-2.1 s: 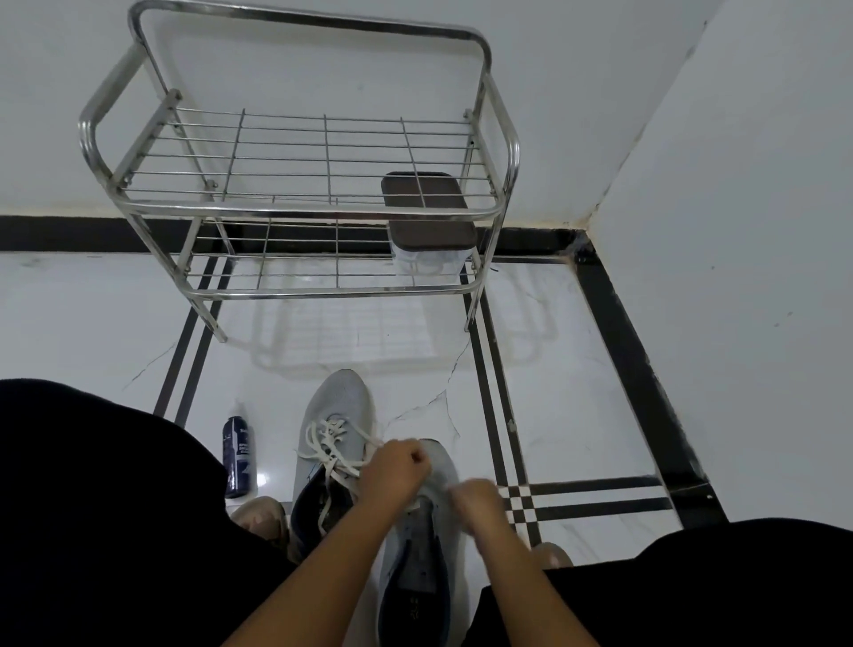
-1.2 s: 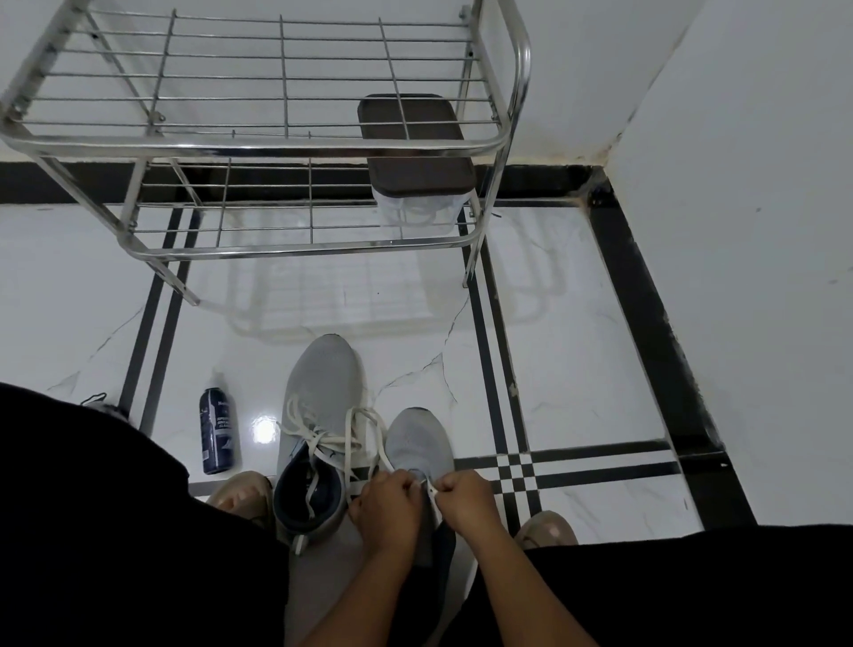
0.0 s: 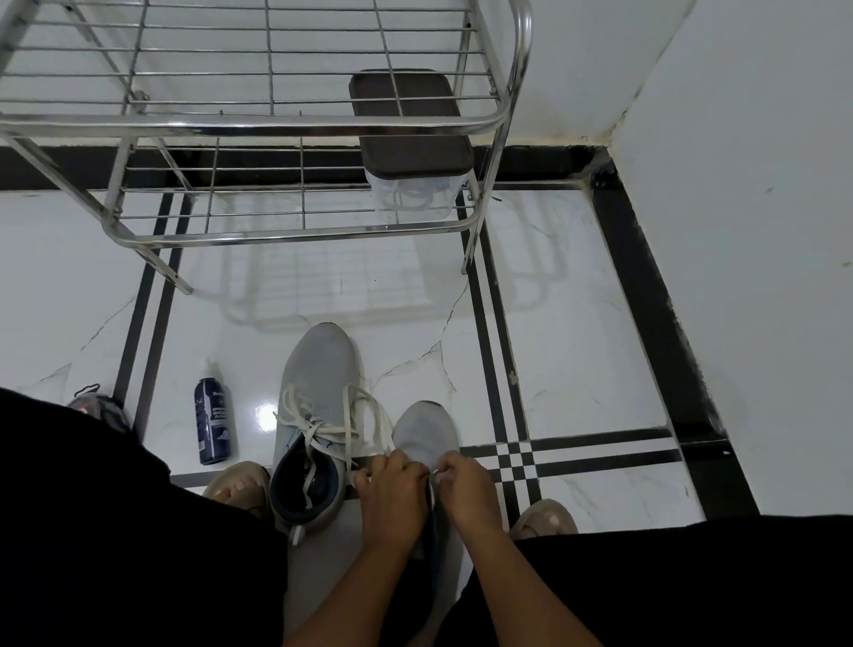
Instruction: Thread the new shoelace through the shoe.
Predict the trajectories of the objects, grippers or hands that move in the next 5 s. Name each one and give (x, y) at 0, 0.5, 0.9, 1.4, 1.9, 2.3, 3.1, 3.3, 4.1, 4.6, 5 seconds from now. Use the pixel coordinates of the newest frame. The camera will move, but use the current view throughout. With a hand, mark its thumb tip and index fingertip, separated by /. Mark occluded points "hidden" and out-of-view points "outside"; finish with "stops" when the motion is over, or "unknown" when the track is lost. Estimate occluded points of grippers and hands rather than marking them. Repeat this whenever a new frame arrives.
white shoelace: (384, 430) (440, 467) (415, 472) (434, 474) (422, 472) (425, 468) (402, 496) (413, 367) (423, 344) (476, 472) (429, 470)
gray sneaker: (431, 504) (423, 524) (422, 536) (416, 545) (409, 538) stops
left hand: (422, 470)/(428, 470) (415, 481)/(374, 474) (413, 488)/(381, 475) (397, 492)/(375, 477) (391, 456)/(392, 472) (398, 456)/(393, 465) (416, 272)/(442, 298) (447, 186)/(477, 221) unknown
right hand: (444, 475)/(434, 477) (567, 404)/(559, 401) (451, 457)/(446, 460) (559, 450)/(563, 452) (435, 458)/(443, 478) (441, 454)/(444, 469) (501, 252)/(490, 239) (572, 131)/(554, 110) unknown

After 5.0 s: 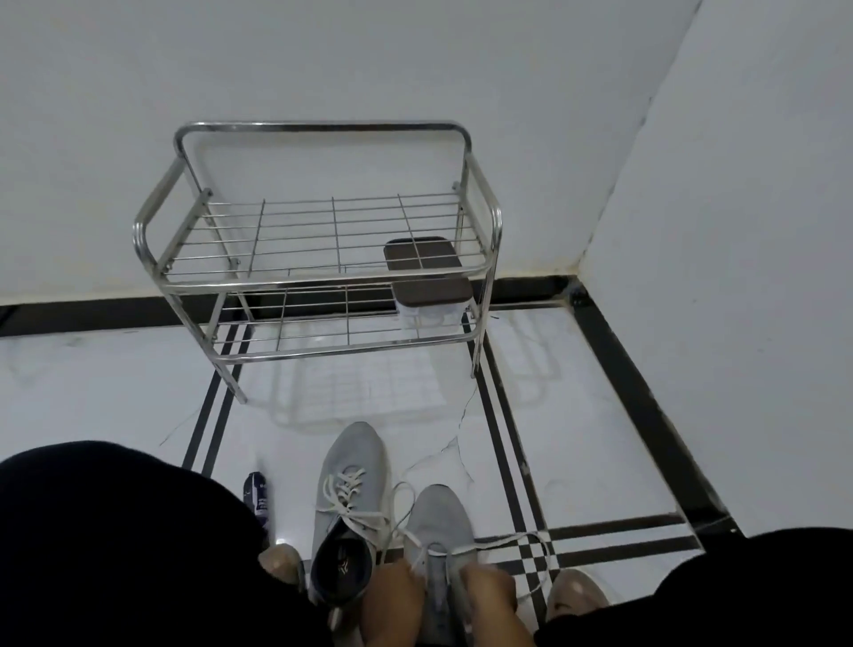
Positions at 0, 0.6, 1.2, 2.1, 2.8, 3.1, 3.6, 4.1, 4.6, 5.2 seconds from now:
white shoelace: (453, 551) (448, 551) (449, 553) (478, 424) (454, 350) (454, 363) (451, 377) (451, 372) (456, 381) (459, 385)
right hand: (463, 576)/(458, 580) (458, 552)/(459, 561) (465, 550)/(462, 559) (471, 338)/(478, 332) (498, 160)/(496, 148) (497, 168)/(499, 158) (494, 171)/(498, 163) (513, 152)/(503, 141) (510, 165)/(503, 166) (507, 165)/(500, 172)

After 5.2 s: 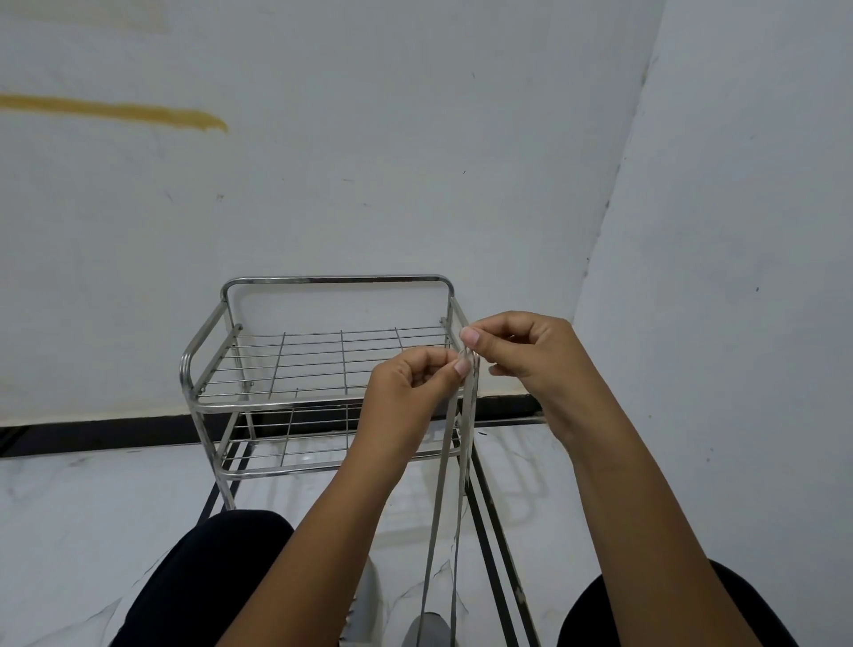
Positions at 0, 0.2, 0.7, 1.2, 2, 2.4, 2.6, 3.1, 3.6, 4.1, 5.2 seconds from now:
white shoelace: (441, 478) (441, 479) (443, 476) (442, 472) outside outside outside outside outside outside outside
gray sneaker: (428, 632) (428, 632) (428, 632) (428, 632) (428, 632) (428, 632) (431, 625) outside outside outside outside
left hand: (464, 362)/(468, 361) (470, 366)/(477, 366) (470, 362)/(478, 364) (468, 360)/(475, 363) outside outside outside outside outside outside outside
right hand: (466, 333)/(462, 335) (466, 331)/(462, 333) (471, 328)/(468, 332) (468, 331)/(464, 335) outside outside outside outside outside outside outside

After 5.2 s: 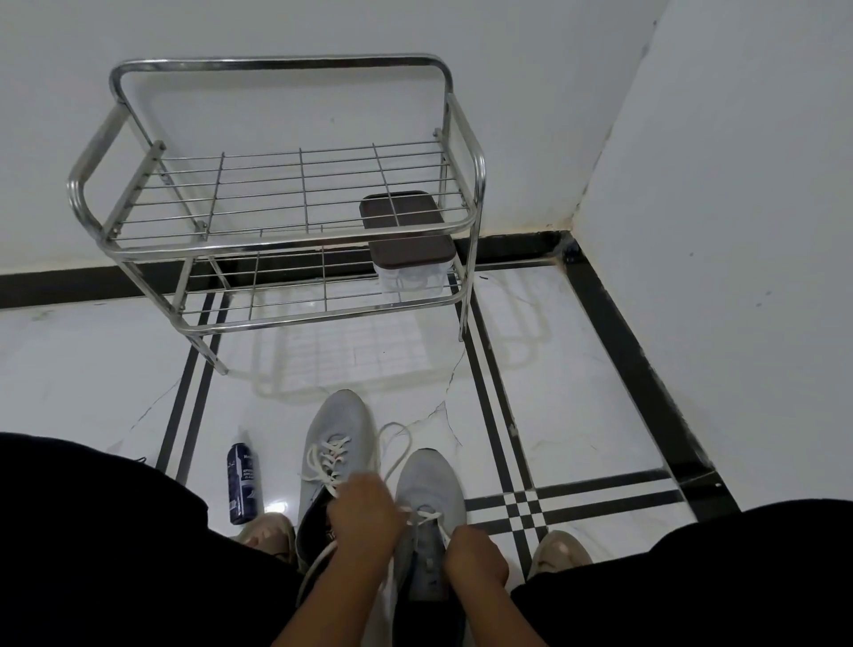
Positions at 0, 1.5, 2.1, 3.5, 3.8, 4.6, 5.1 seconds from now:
white shoelace: (416, 515) (412, 482) (406, 440) (418, 495) (425, 502) stops
gray sneaker: (429, 550) (425, 565) (425, 565) (437, 538) stops
left hand: (390, 498)/(376, 487) (372, 355)/(434, 384) (329, 405)/(331, 417) (421, 513)/(431, 512) (425, 511)/(429, 513) (420, 526)/(406, 504) (421, 534)/(408, 514)
right hand: (465, 541)/(458, 535) (404, 412)/(402, 417) (515, 447)/(511, 452) (455, 543)/(441, 542) (449, 542)/(437, 542) (486, 514)/(484, 515) (469, 512)/(470, 511)

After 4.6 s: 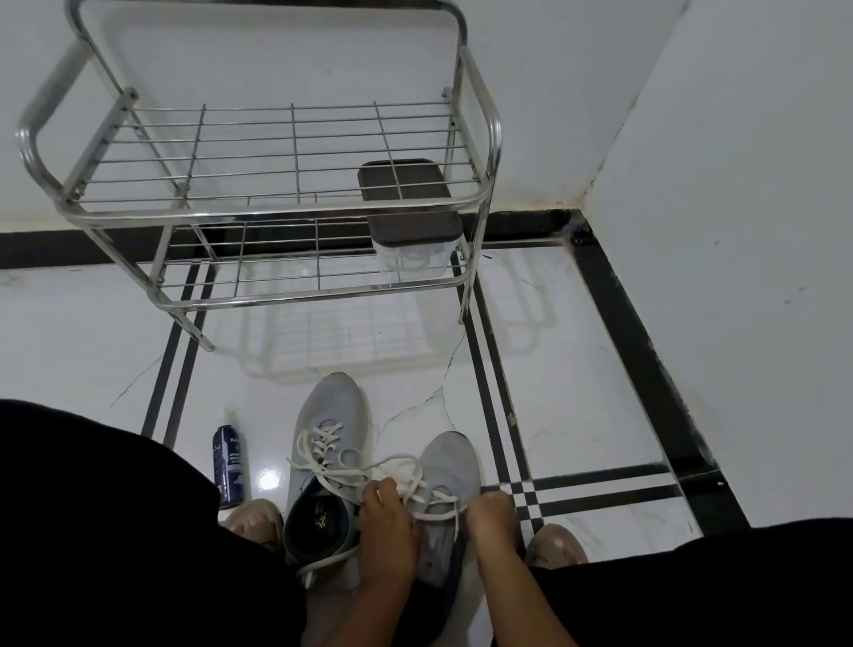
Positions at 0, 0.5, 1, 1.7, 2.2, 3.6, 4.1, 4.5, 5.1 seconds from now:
white shoelace: (420, 499) (422, 491) (444, 521) (435, 514) (426, 508) (413, 517) (406, 526) (415, 519) (404, 535)
gray sneaker: (437, 531) (436, 531) (427, 542) (424, 543) (422, 540) (420, 550) stops
left hand: (414, 518)/(400, 495) (415, 527)/(402, 505) (386, 533)/(389, 531) (402, 522)/(391, 523) (393, 509)/(388, 508) (401, 540)/(403, 556) (397, 545)/(402, 549) (394, 541)/(404, 546) (290, 418)/(297, 414)
right hand: (483, 507)/(480, 507) (464, 501)/(465, 499) (639, 409)/(636, 399) (533, 500)/(559, 495) (463, 513)/(458, 516) (430, 525)/(419, 528) (421, 529)/(412, 537) (428, 519)/(421, 509) (458, 556)/(462, 541)

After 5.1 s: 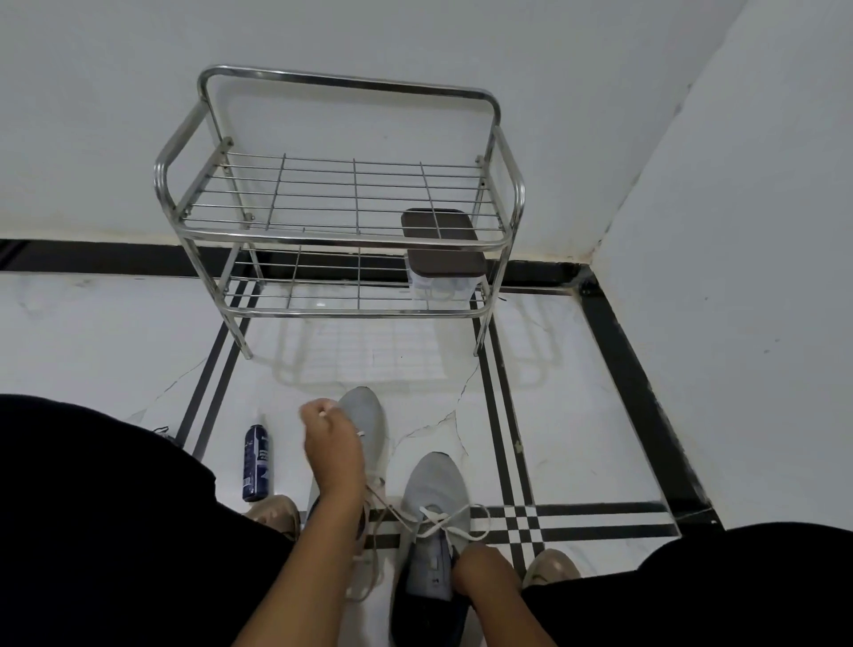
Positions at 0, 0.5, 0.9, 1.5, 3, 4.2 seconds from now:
white shoelace: (421, 523) (427, 520) (429, 521) (435, 530) (427, 462) (422, 521)
left hand: (332, 409)/(338, 407) (363, 471)/(378, 474) (402, 530)/(400, 532) (411, 533)/(404, 534) (396, 466)/(407, 483) (444, 448)/(445, 458)
right hand: (463, 561)/(467, 551) (458, 538)/(457, 537) (456, 535)/(458, 537) (452, 538)/(460, 539) (512, 418)/(501, 415) (482, 444)/(474, 440)

